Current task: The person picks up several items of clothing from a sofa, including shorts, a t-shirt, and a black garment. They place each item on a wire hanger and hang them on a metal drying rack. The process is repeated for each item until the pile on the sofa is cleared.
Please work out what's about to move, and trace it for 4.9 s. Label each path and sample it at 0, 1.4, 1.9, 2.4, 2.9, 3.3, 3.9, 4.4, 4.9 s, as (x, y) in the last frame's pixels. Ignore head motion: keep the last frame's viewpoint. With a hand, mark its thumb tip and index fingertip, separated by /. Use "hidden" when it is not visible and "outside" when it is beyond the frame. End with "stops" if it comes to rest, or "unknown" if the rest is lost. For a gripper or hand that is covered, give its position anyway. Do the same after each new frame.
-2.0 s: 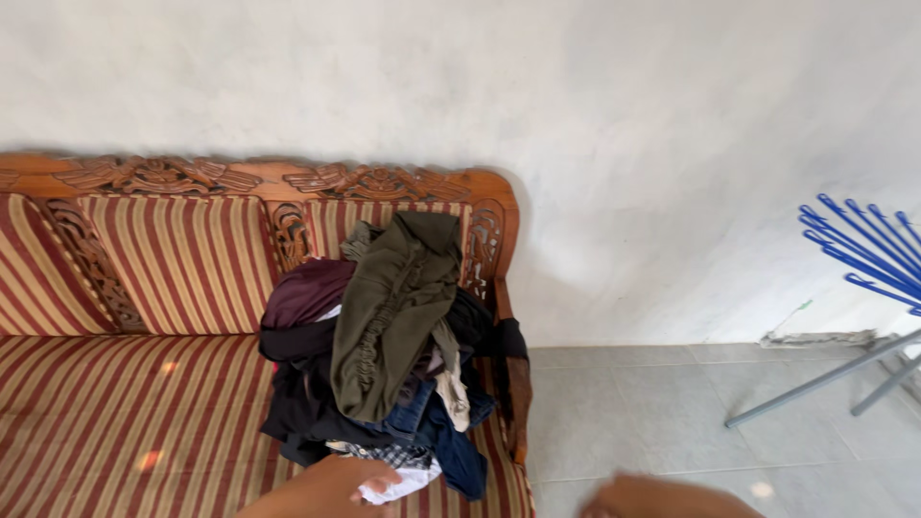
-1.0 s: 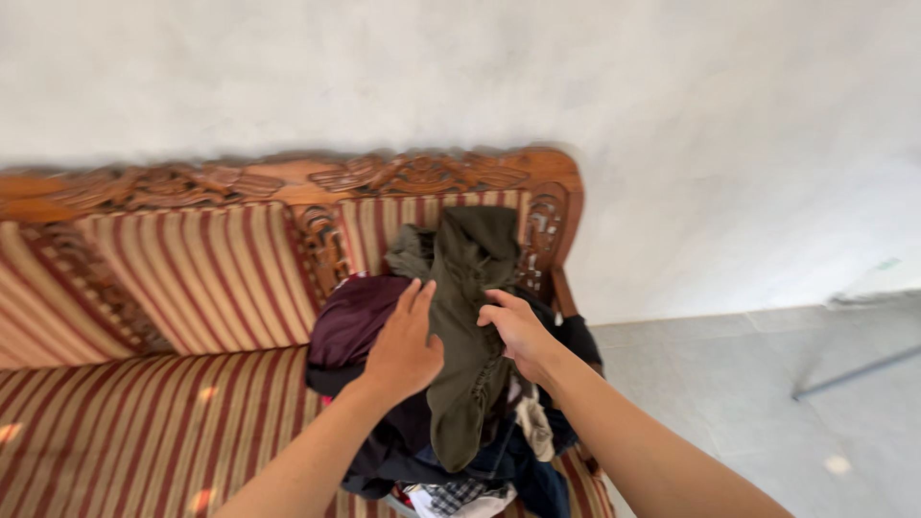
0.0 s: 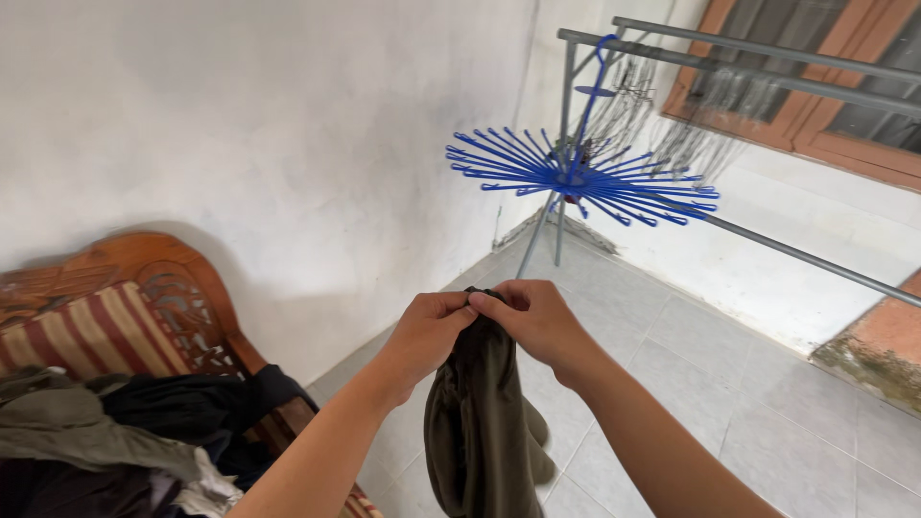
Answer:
dark olive drawstring shorts: (482, 410) (594, 377) (589, 397) (582, 354) (679, 342) (716, 317) (728, 236) (687, 181) (673, 162)
bunch of silver wire hangers: (708, 122) (708, 122) (708, 122) (708, 122) (708, 122) (708, 122) (708, 122) (704, 142) (708, 158)
left hand: (474, 304)/(492, 312) (599, 299)/(595, 313) (601, 324)/(587, 336) (608, 257)/(595, 269) (624, 273)/(601, 274) (662, 281)/(658, 282) (679, 209)/(689, 215) (665, 136)/(682, 142) (659, 138)/(676, 143)
right hand: (479, 302)/(482, 316) (602, 281)/(582, 274) (723, 203)/(748, 203) (660, 283)/(666, 275) (688, 299)/(672, 292) (699, 252)/(692, 261) (762, 222)/(750, 227) (723, 120)/(725, 107) (703, 91)/(707, 87)

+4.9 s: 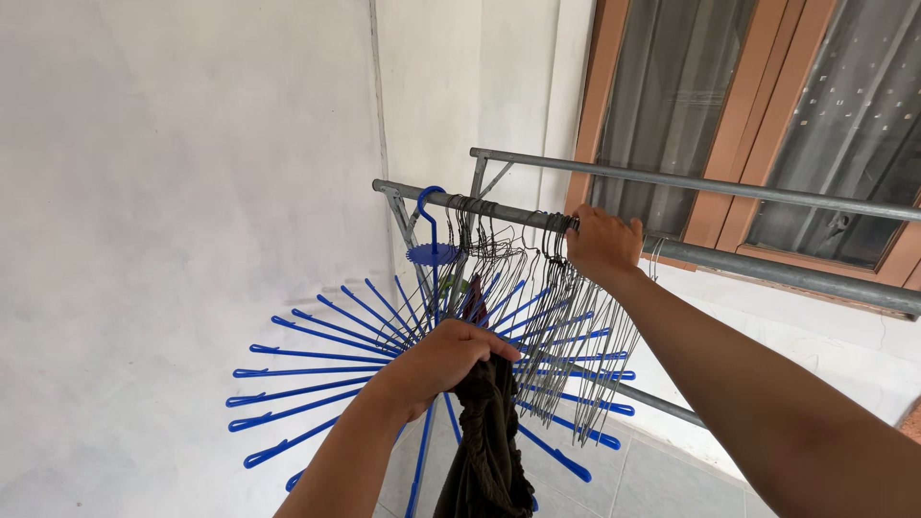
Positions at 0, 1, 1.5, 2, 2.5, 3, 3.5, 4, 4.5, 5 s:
dark olive drawstring shorts: (486, 443) (469, 463) (423, 415) (395, 396) (399, 403) (382, 391) (380, 381) (384, 403) (406, 442) outside
single dark wire hanger: hidden hidden hidden hidden hidden (439, 271) (463, 280) (497, 299) (556, 370) (704, 381)
bunch of silver wire hangers: (597, 338) (787, 420) (713, 361) stops
bunch of dark wire hangers: (547, 295) (547, 295) (517, 303) (512, 315) (555, 324) (592, 321) stops
left hand: (483, 357)/(517, 359) (453, 357)/(486, 354) (407, 315)/(442, 312) (381, 317)/(416, 317) (380, 317)/(412, 318) (369, 312)/(400, 312) (370, 322)/(398, 325) (381, 337)/(408, 338) (415, 353)/(433, 360) (507, 424)/(527, 427)
right hand: (572, 233)/(578, 226) (738, 283)/(755, 244) (531, 241)/(533, 201) (517, 235)/(519, 212) (564, 241)/(577, 223) (531, 239)/(537, 220) (495, 254)/(502, 257) (543, 247)/(544, 248) (637, 284)/(627, 287) (819, 412)/(840, 431)

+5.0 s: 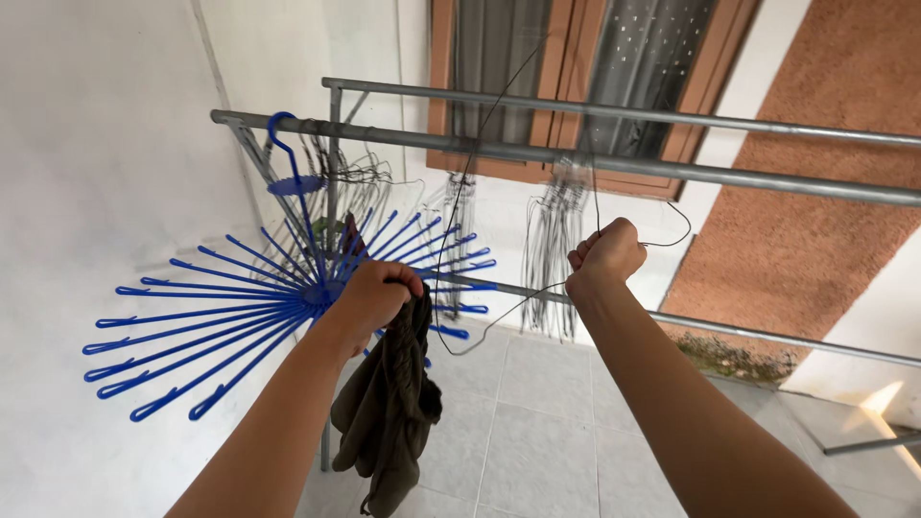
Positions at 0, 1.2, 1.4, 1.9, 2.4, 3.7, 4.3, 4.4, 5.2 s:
dark olive drawstring shorts: (391, 396) outside outside outside outside outside outside outside (827, 335)
single dark wire hanger: (525, 216) outside outside outside outside outside outside outside outside
left hand: (403, 301)/(419, 299) (695, 394)/(733, 366) (685, 435)/(682, 423) outside (724, 479)/(703, 496) outside (713, 485)/(685, 414) (727, 465)/(680, 375) (789, 367)/(756, 367)
right hand: (607, 238)/(617, 246) (831, 390)/(829, 384) (867, 394)/(871, 391) (920, 416)/(920, 413) outside/(758, 489) (826, 479)/(848, 458) (875, 397)/(868, 411) (892, 392)/(901, 411) (847, 195)/(839, 215)

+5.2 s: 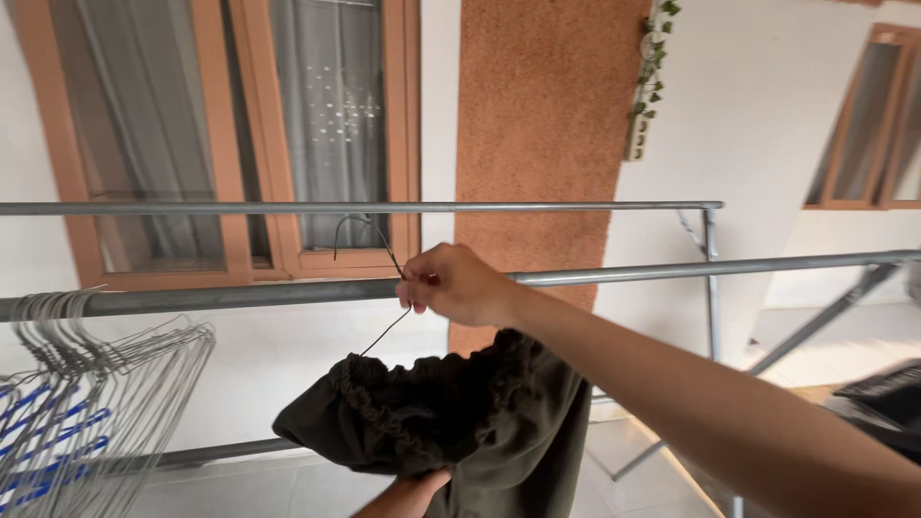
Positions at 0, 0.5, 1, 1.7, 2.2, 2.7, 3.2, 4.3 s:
dark olive drawstring shorts: (460, 424) (526, 212) (530, 110) (542, 271) (528, 264) (526, 328) (524, 312) (631, 326)
single dark wire hanger: (424, 319) (448, 64) outside (531, 194) (532, 209) (530, 255) (543, 239) (627, 240)
left hand: (455, 463)/(447, 461) (488, 198)/(497, 207) (511, 77)/(501, 93) (515, 253)/(479, 279) (528, 283)/(498, 302) (515, 308)/(488, 321) (519, 318)/(494, 324) (575, 268)/(560, 274)
right hand: (406, 284)/(412, 303) (422, 27)/(423, 49) outside (488, 192)/(503, 202) (500, 210)/(501, 213) (516, 244)/(521, 255) (535, 227)/(534, 241) (557, 263)/(548, 254)

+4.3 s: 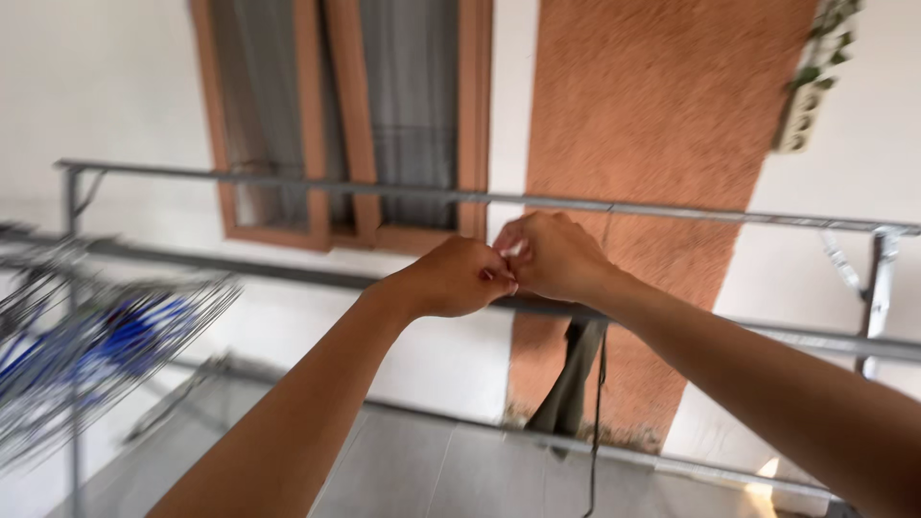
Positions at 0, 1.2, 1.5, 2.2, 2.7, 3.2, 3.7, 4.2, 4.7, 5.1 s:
right hand: (505, 276)/(503, 264) outside unknown

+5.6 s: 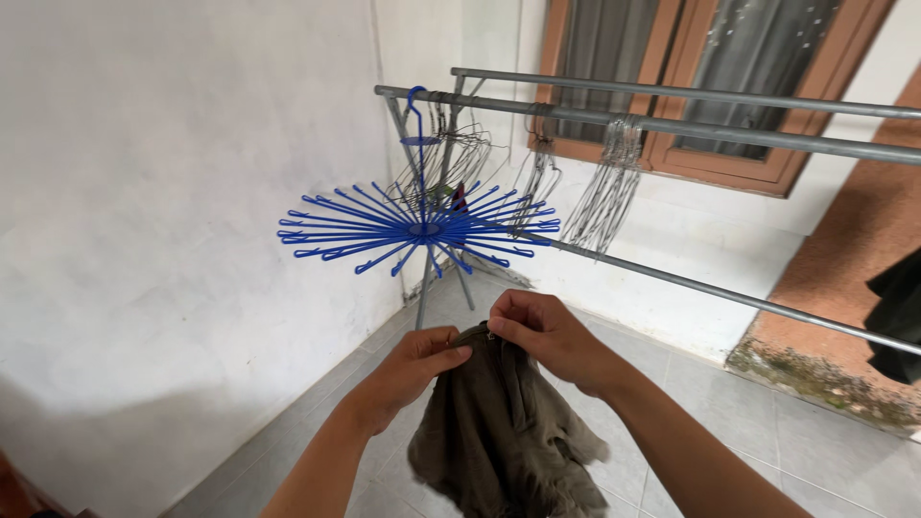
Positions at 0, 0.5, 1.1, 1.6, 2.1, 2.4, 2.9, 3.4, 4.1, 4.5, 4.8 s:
khaki buttoned shorts: (501, 432) (459, 417) (498, 440) (487, 457) (514, 484) (506, 494) (512, 496) (487, 495) (462, 486) (460, 297) (463, 499)
left hand: (469, 349)/(473, 363) (481, 321)/(480, 334) (496, 334)/(496, 338) (507, 344)/(501, 359) (492, 352)/(502, 368) (503, 355)/(514, 375) (433, 445)/(409, 460) (364, 441)/(352, 422) (341, 444)/(358, 433) (303, 367)/(305, 333) (324, 463)/(329, 458)
right hand: (490, 323)/(492, 330) (525, 329)/(513, 325) (517, 337)/(510, 321) (515, 354)/(509, 343) (518, 368)/(509, 345) (519, 356)/(510, 351) (531, 412)/(560, 406) (557, 404)/(586, 407) (596, 382)/(577, 375) (604, 298)/(596, 282) (612, 423)/(575, 413)

